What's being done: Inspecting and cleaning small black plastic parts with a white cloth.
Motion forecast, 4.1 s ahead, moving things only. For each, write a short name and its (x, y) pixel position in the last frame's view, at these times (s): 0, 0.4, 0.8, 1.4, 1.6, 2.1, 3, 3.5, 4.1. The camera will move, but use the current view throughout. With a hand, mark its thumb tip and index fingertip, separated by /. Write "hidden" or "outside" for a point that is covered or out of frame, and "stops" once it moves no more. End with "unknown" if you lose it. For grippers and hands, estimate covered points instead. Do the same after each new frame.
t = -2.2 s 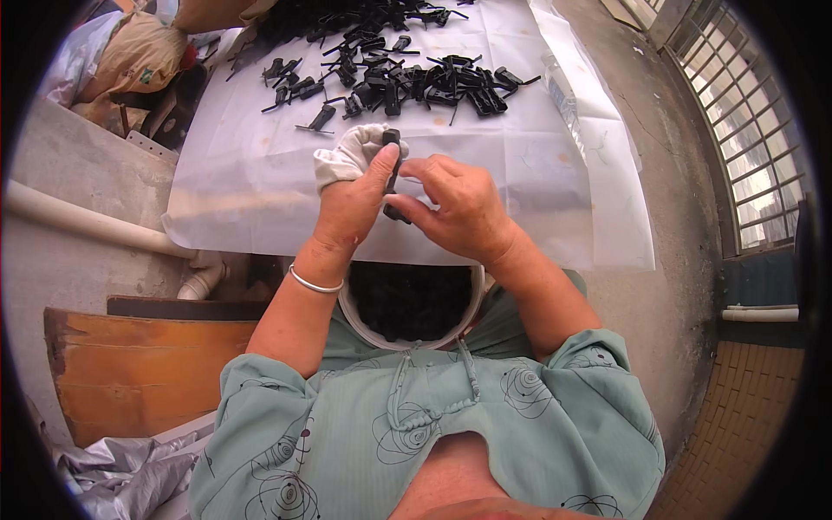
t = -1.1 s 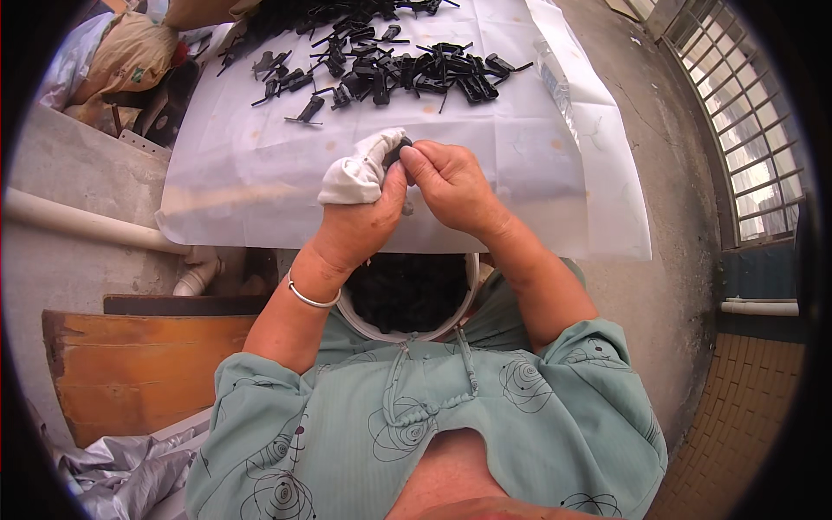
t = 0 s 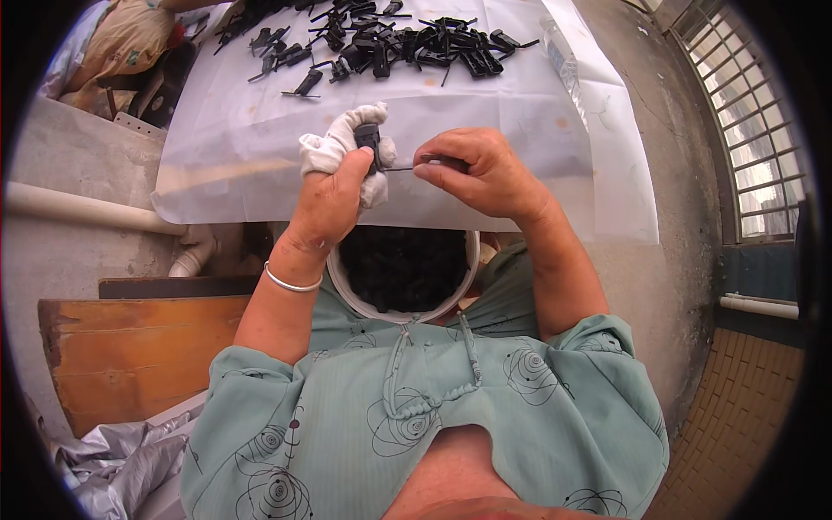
small metal trimming blade: (413, 166) (424, 142) hidden hidden hidden hidden (425, 230) hidden hidden
black plastic part: (368, 143) (390, 156) (386, 166) hidden hidden hidden hidden hidden hidden
black plastic part: hidden hidden hidden hidden hidden hidden hidden (328, 205) (325, 143)
left hand: (368, 149)/(380, 115) (400, 168)/(413, 146) (391, 182)/(404, 164) (394, 259)/(415, 241) (412, 257)/(431, 251) (460, 269)/(466, 264) (355, 256)/(380, 241) (326, 214)/(330, 185) (330, 161)/(328, 132)
right hand: (422, 164)/(421, 158) (405, 154)/(416, 151) (403, 170)/(416, 187) (427, 138)/(444, 162) (432, 146)/(449, 162) (433, 146)/(443, 161) (406, 237)/(406, 215) (320, 268)/(308, 244) (327, 149)/(344, 162)

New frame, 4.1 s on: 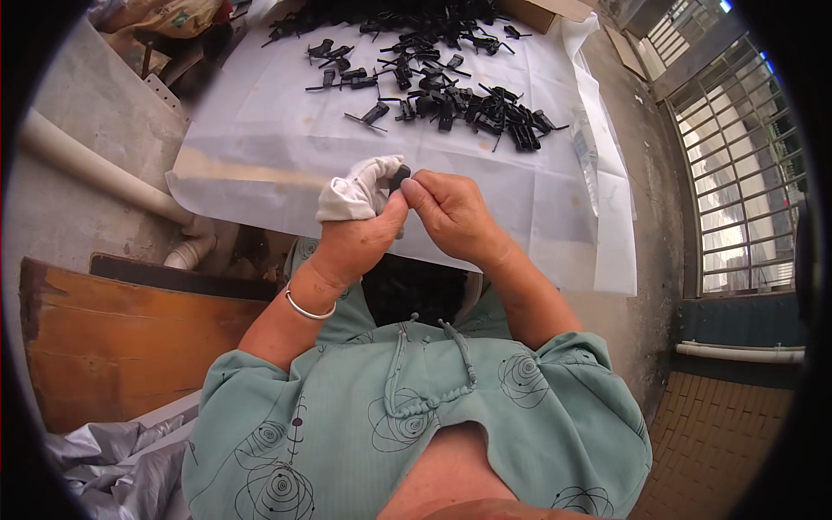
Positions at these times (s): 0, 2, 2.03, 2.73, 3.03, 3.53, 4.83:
small metal trimming blade: hidden hidden hidden hidden hidden (462, 235) (445, 242)
black plastic part: (543, 122) (541, 125) (538, 124) (534, 138) (469, 170) (447, 216) (409, 232)
bunch of black plastic parts: (462, 109) (462, 109) (462, 109) (453, 166) (468, 172) stops
left hand: (403, 196)/(401, 168) (333, 66)/(309, 52) (346, 65)/(323, 50) (409, 104)/(413, 90) (472, 181)/(467, 148) (438, 220)/(443, 203) (412, 237)/(418, 208)
right hand: (407, 185)/(412, 199) (553, 133)/(557, 127) (552, 134)/(556, 129) (531, 145)/(543, 147) (479, 180)/(479, 183) (440, 227)/(454, 222) (434, 249)/(435, 235)

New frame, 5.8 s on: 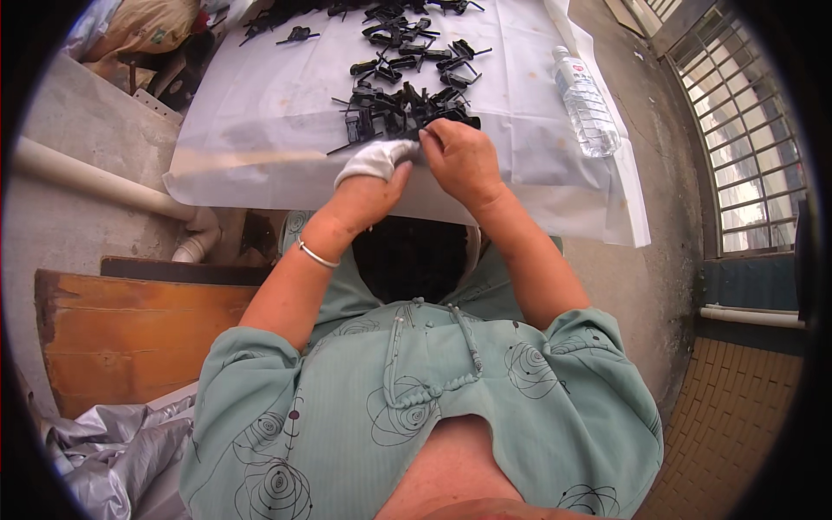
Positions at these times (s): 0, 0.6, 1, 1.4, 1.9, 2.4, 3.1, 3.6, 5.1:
small metal trimming blade: hidden hidden hidden hidden hidden (417, 175) hidden hidden (424, 110)
black plastic part: (415, 136) (424, 113) (392, 150) (396, 155) (401, 159) (377, 149) (403, 168) (416, 203) hidden
black plastic part: hidden hidden (466, 123) (466, 123) (466, 123) (466, 123) (466, 123) (460, 120) (382, 74)
left hand: (410, 167)/(414, 152) (385, 172)/(388, 157) (391, 162)/(392, 141) (399, 170)/(400, 143) (402, 178)/(405, 156) (387, 157)/(390, 135) (406, 180)/(414, 162) (410, 185)/(417, 168) (387, 69)/(387, 68)
right hand: (423, 134)/(433, 135) (424, 126)/(431, 126) (400, 163)/(410, 166) (401, 157)/(409, 171) (402, 161)/(404, 180) (417, 177)/(418, 172) (408, 177)/(414, 186) (448, 128)/(462, 133) (416, 116)/(419, 94)

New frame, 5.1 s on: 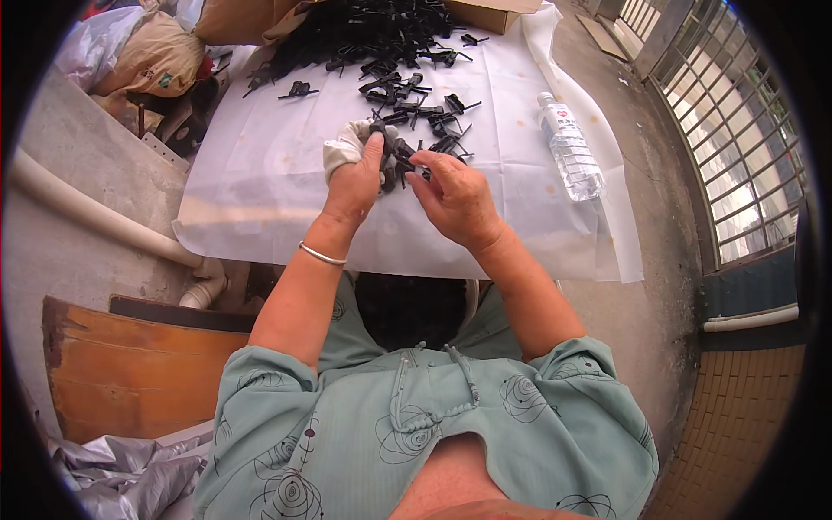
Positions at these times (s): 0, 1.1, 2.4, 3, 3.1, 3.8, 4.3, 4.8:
small metal trimming blade: (419, 169) hidden hidden hidden hidden (447, 216) hidden hidden
black plastic part: (378, 134) (409, 207) (411, 228) hidden hidden hidden hidden hidden
black plastic part: hidden hidden (460, 174) (460, 174) (462, 177) (413, 157) (415, 171) (406, 194)
left hand: (383, 128)/(383, 127) (412, 220)/(412, 196) (410, 234)/(419, 216) (423, 246)/(426, 218) (416, 225)/(423, 201) (406, 157)/(413, 140) (406, 179)/(416, 158) (409, 204)/(409, 180)
right hand: (411, 175)/(413, 154) (413, 207)/(419, 225) (415, 231)/(423, 241) (465, 180)/(471, 175) (463, 182)/(471, 166) (436, 217)/(441, 202) (409, 188)/(417, 176) (411, 199)/(421, 211)

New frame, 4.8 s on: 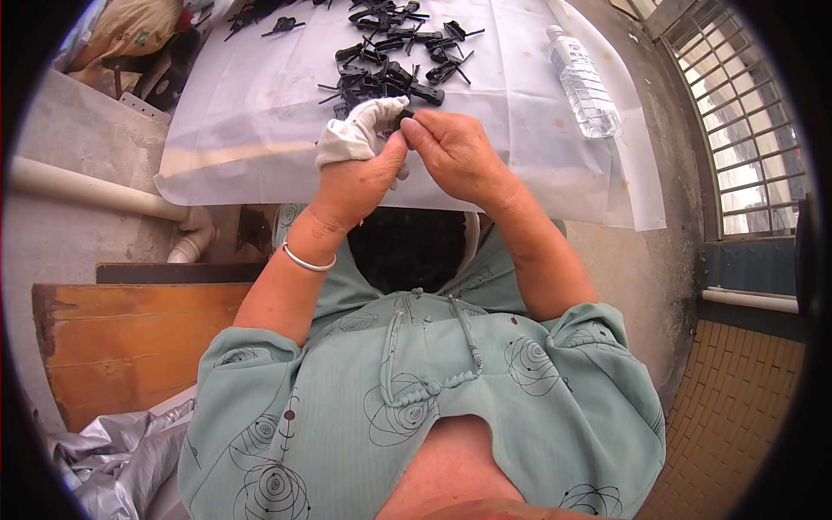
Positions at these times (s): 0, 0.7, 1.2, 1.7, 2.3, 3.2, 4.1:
small metal trimming blade: hidden hidden hidden (420, 141) hidden hidden (405, 160)
black plastic part: (402, 118) (403, 125) (391, 121) (384, 148) (380, 161) hidden hidden
black plastic part: (439, 122) (439, 122) (439, 122) (439, 122) (439, 122) (401, 154) (374, 137)
left hand: (404, 131)/(404, 106) (404, 140)/(406, 117) (395, 131)/(393, 103) (388, 152)/(402, 131) (386, 173)/(392, 153) (396, 153)/(405, 134) (381, 144)/(380, 123)
right hand: (407, 125)/(419, 138) (411, 134)/(411, 149) (407, 125)/(406, 144) (399, 164)/(404, 151) (387, 167)/(395, 181) (403, 139)/(412, 147) (409, 160)/(408, 155)

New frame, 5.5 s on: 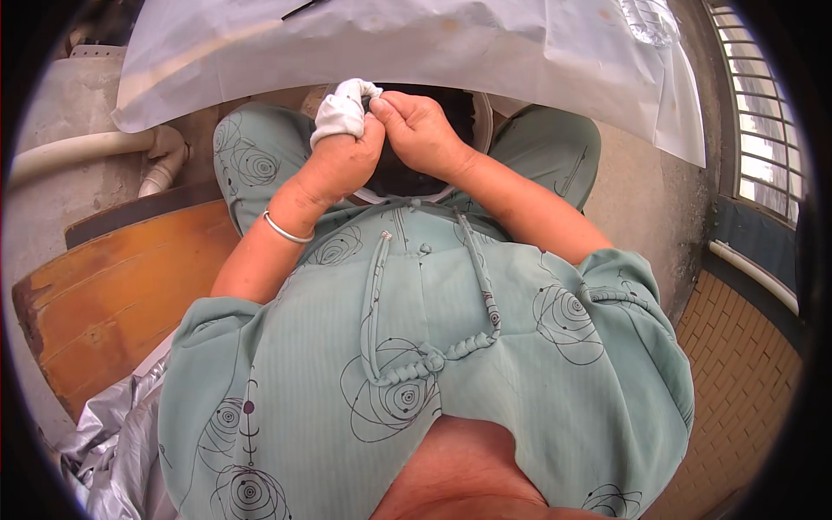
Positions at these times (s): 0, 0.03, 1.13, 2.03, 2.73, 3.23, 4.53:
small metal trimming blade: hidden hidden hidden hidden (391, 129) hidden (368, 143)
black plastic part: hidden hidden hidden hidden (352, 109) (368, 118) (351, 133)
left hand: (375, 111)/(378, 94) (375, 115)/(379, 98) (388, 135)/(392, 122) (382, 130)/(383, 110) (363, 113)/(366, 93) (376, 127)/(386, 111) (346, 109)/(369, 122)
right hand: (372, 102)/(377, 119) (372, 105)/(377, 123) (382, 134)/(390, 125) (378, 116)/(388, 128) (387, 135)/(390, 133) (381, 119)/(388, 131) (390, 145)/(375, 130)

